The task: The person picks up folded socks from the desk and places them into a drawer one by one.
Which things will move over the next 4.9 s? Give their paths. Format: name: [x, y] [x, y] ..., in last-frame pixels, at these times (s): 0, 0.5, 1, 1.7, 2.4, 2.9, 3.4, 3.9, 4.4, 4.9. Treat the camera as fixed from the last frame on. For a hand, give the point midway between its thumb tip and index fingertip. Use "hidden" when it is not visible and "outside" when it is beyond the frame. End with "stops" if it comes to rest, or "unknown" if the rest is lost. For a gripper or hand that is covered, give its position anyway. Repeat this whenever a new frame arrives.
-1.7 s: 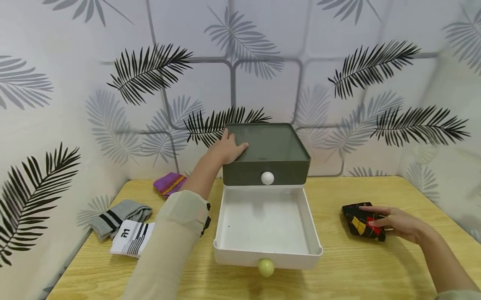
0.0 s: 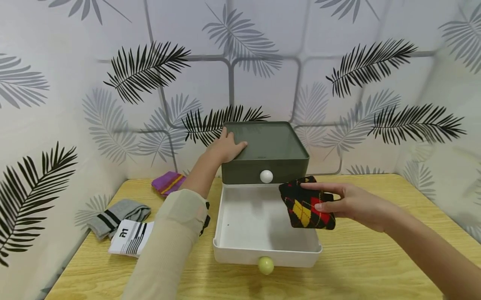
black argyle socks: [307, 204] [281, 223] [279, 226] [283, 225] stops
white socks with black stripes: [132, 238] [132, 238] [132, 238] [132, 238] [132, 238] [132, 238] [132, 238] [159, 237] [167, 238] [171, 241]
right hand: [304, 192] [280, 211] [281, 220] [296, 135] [290, 134] stops

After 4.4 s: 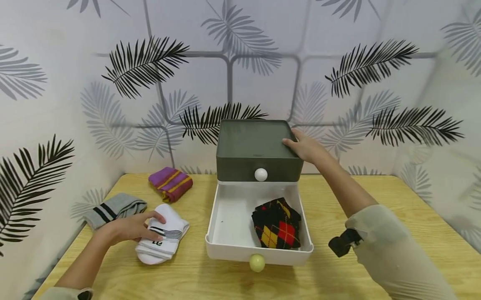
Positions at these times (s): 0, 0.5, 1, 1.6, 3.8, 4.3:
white socks with black stripes: [162, 234] [166, 237] [171, 237] [178, 209] [249, 193] [249, 193]
left hand: [172, 225] [173, 223] [178, 221] [178, 196] [278, 281] [276, 257]

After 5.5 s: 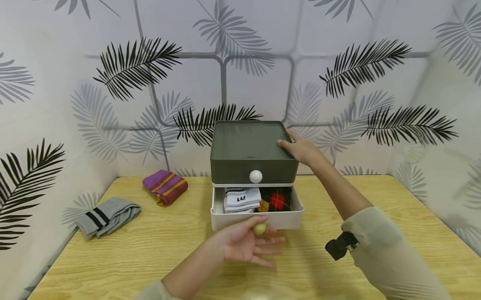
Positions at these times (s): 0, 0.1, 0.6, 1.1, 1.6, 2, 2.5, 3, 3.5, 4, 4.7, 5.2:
white drawer with yellow-green knob: [257, 210] [256, 208] [254, 199] [253, 194] stops
yellow-green drawer with dark knob: hidden hidden hidden [252, 213] [252, 213] [251, 213] [252, 217] [252, 225] [252, 231] [252, 238] [254, 245] [253, 246]
left hand: [269, 217] [268, 213] [265, 199] [264, 195] [261, 217] [262, 211] [263, 216] [264, 229] [264, 240] [265, 255] [268, 271] unknown

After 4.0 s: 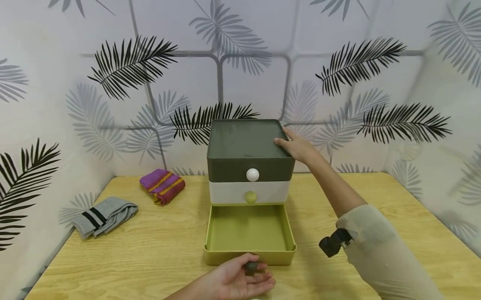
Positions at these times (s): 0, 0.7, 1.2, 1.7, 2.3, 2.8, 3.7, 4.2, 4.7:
purple socks with orange stripes: [162, 186] [162, 186] [162, 186] [162, 186] [162, 186] [164, 186] [169, 196] [173, 200] [182, 201]
left hand: [262, 252] [265, 269] unknown

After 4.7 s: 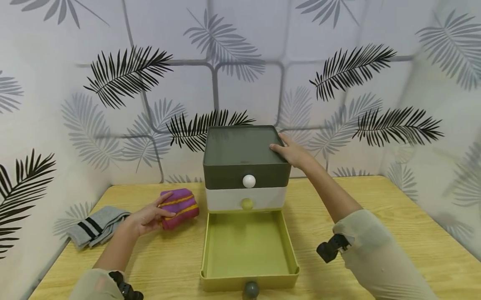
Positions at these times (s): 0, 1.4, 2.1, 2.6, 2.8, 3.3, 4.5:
purple socks with orange stripes: [179, 208] [212, 236] [257, 241] [268, 245] stops
left hand: [180, 198] [211, 220] [250, 221] [260, 230] [260, 233] [247, 226] [120, 212]

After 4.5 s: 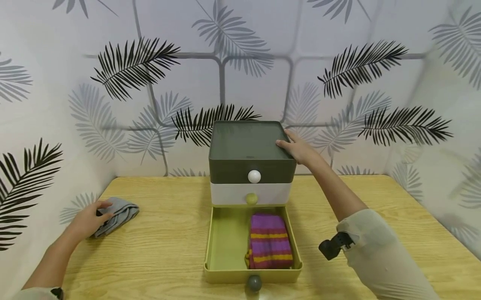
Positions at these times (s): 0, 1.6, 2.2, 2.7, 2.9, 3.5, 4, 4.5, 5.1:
gray socks with black stripes: [112, 216] hidden [120, 221] [125, 226] [129, 225] [142, 218] [162, 217] [188, 225] [218, 235]

